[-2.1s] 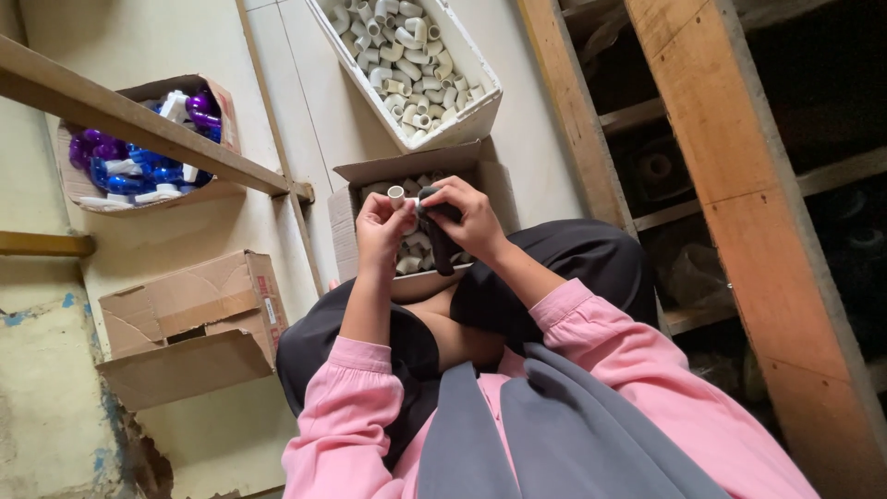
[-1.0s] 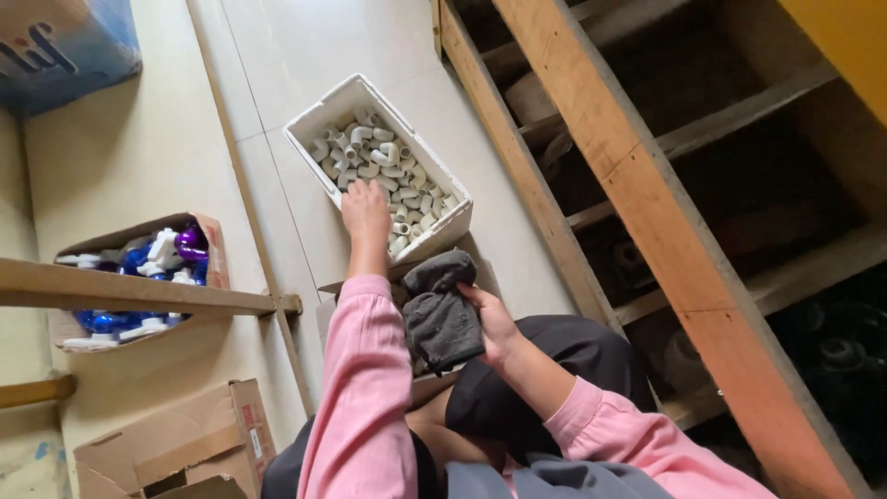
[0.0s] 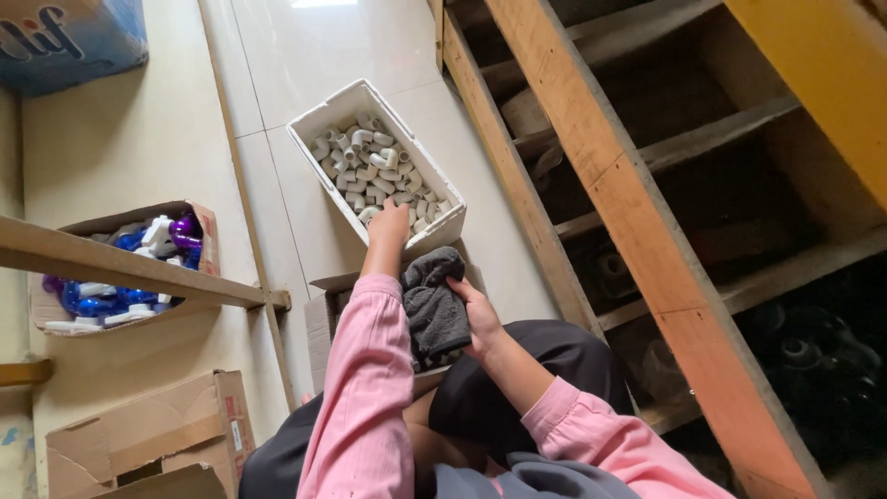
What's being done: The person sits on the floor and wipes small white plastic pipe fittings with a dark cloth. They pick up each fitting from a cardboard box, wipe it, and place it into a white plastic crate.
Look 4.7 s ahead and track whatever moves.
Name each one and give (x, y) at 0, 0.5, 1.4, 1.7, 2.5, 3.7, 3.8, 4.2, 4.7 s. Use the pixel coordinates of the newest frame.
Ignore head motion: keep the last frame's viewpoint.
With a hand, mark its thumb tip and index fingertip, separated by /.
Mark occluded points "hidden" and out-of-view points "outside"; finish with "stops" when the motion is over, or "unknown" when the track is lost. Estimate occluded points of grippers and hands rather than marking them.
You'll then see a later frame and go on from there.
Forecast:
dark grey cloth: (435, 305) (441, 291) (412, 318) (425, 306) (416, 311) (411, 327) (411, 328) (417, 328) (413, 343)
white plastic elbow fitting: hidden (396, 281) (403, 327) (419, 327) (391, 313) (397, 323) (400, 322) (402, 318) (396, 335)
left hand: (403, 220)/(402, 214) (397, 286)/(403, 261) (409, 327)/(402, 324) (427, 333)/(416, 321) (397, 325)/(378, 307) (393, 314)/(399, 312) (401, 315)/(403, 317) (404, 320)/(400, 310) (390, 335)/(389, 323)
right hand: (447, 282)/(441, 267) (462, 272)/(458, 257) (416, 314)/(412, 291) (430, 298)/(431, 285) (415, 301)/(414, 284) (401, 323)/(403, 307) (406, 320)/(407, 309) (416, 303)/(411, 299) (406, 329)/(400, 315)

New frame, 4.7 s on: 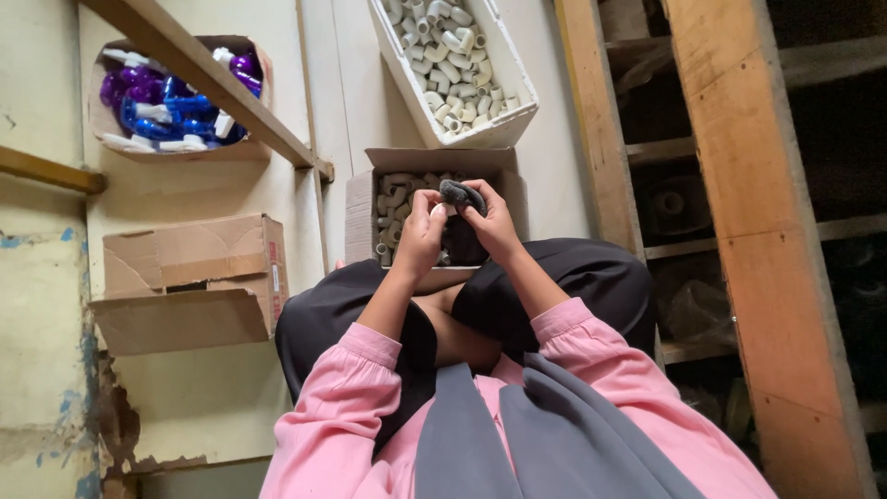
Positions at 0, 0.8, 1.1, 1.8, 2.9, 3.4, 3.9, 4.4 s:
dark grey cloth: (463, 219) (384, 348) (368, 396) outside outside outside outside (325, 490)
white plastic elbow fitting: (446, 209) (349, 363) (301, 429) outside outside outside outside outside
left hand: (442, 206)/(441, 197) (354, 362)/(339, 353) (314, 425)/(296, 416) outside outside outside outside outside
right hand: (459, 204)/(456, 188) (364, 344)/(364, 340) (341, 371)/(329, 376) outside outside outside outside outside/(289, 475)

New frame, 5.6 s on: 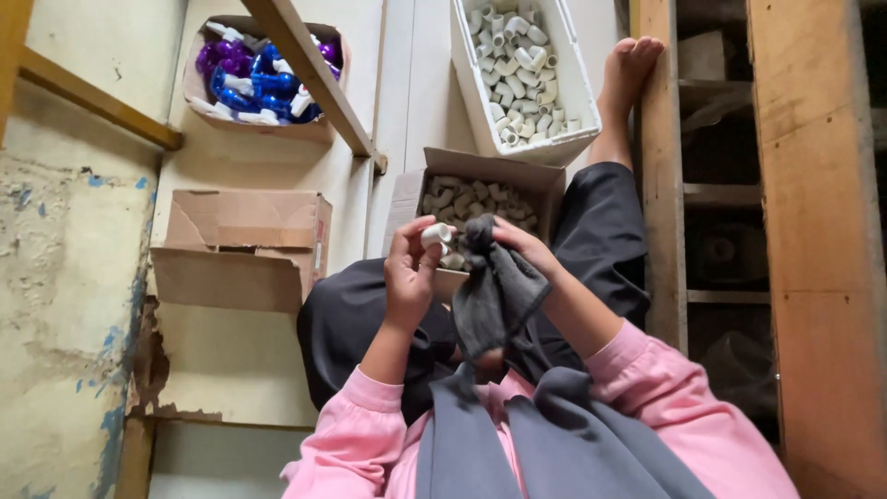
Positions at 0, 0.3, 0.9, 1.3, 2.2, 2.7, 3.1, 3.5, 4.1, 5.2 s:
dark grey cloth: (492, 284) (476, 251) (463, 236) (549, 215) (564, 188) (548, 189) (517, 200) (487, 224) (499, 222) (506, 235)
white plastic elbow fitting: (438, 237) (474, 218) (445, 240) (484, 220) hidden hidden hidden hidden hidden hidden
white plastic elbow fitting: hidden hidden hidden hidden hidden (542, 104) (477, 174) (475, 224) (479, 224) (485, 222)
left hand: (441, 244)/(433, 219) (481, 226)/(471, 206) (460, 237)/(460, 234) (488, 227)/(485, 209) (517, 131)/(522, 123) (537, 120)/(548, 110) (484, 172)/(478, 167) (488, 236)/(482, 226) (486, 227)/(482, 217) (481, 231)/(480, 219)
right hand: (488, 231)/(476, 215) (487, 219)/(477, 213) (466, 232)/(459, 213) (587, 183)/(562, 184) (580, 176)/(566, 179) (563, 176)/(553, 175) (528, 193)/(524, 176) (487, 216)/(490, 205) (496, 219)/(499, 198) (503, 239)/(499, 219)

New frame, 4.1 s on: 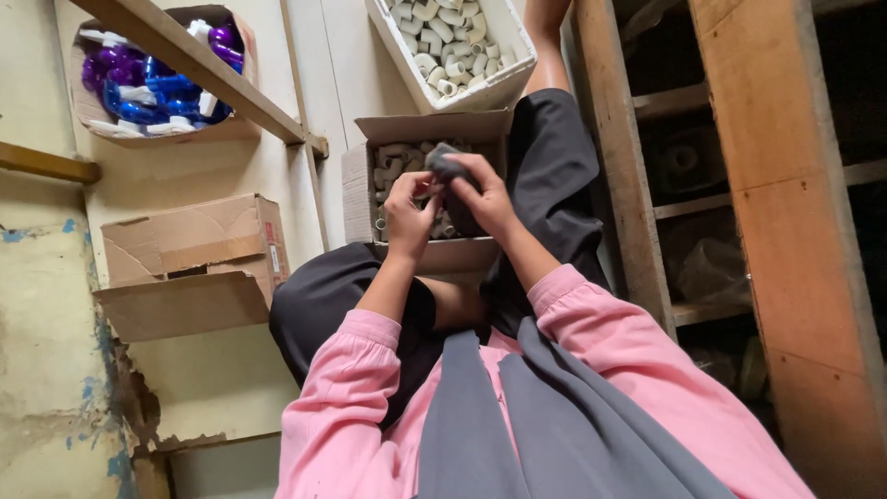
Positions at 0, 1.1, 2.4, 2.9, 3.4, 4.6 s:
dark grey cloth: (453, 180) (462, 192) (474, 202) (477, 175) (489, 158) (457, 211)
white plastic elbow fitting: hidden hidden hidden hidden (477, 28) (437, 185)
left hand: (441, 188)/(434, 179) (436, 194)/(431, 181) (428, 154)/(406, 125) (460, 72)/(465, 62) (477, 43)/(479, 20) (433, 175)/(445, 196)
right hand: (449, 177)/(447, 154) (461, 198)/(451, 177) (481, 176)/(491, 172) (490, 143)/(466, 160) (515, 132)/(488, 143) (444, 197)/(450, 168)

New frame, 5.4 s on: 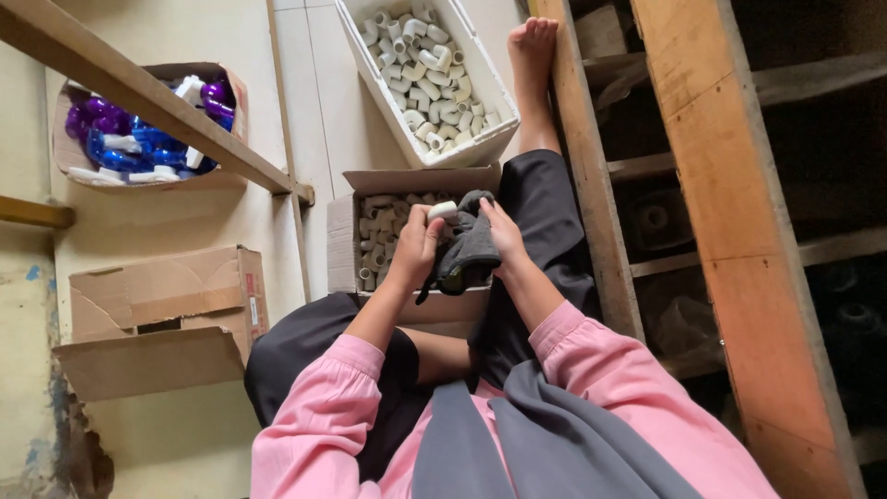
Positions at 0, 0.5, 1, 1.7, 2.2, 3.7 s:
dark grey cloth: (467, 243) (443, 241) (445, 249) (448, 232) (456, 239) (505, 271)
white plastic elbow fitting: (442, 212) (434, 201) (434, 212) (433, 223) (434, 229) hidden
left hand: (438, 218)/(436, 215) (433, 214)/(434, 194) (434, 216)/(428, 199) (427, 215)/(422, 198) (438, 234)/(435, 224) (451, 187)/(454, 173)
right hand: (481, 199)/(477, 193) (442, 209)/(431, 202) (450, 206)/(441, 206) (453, 207)/(441, 196) (444, 229)/(447, 219) (518, 250)/(511, 232)

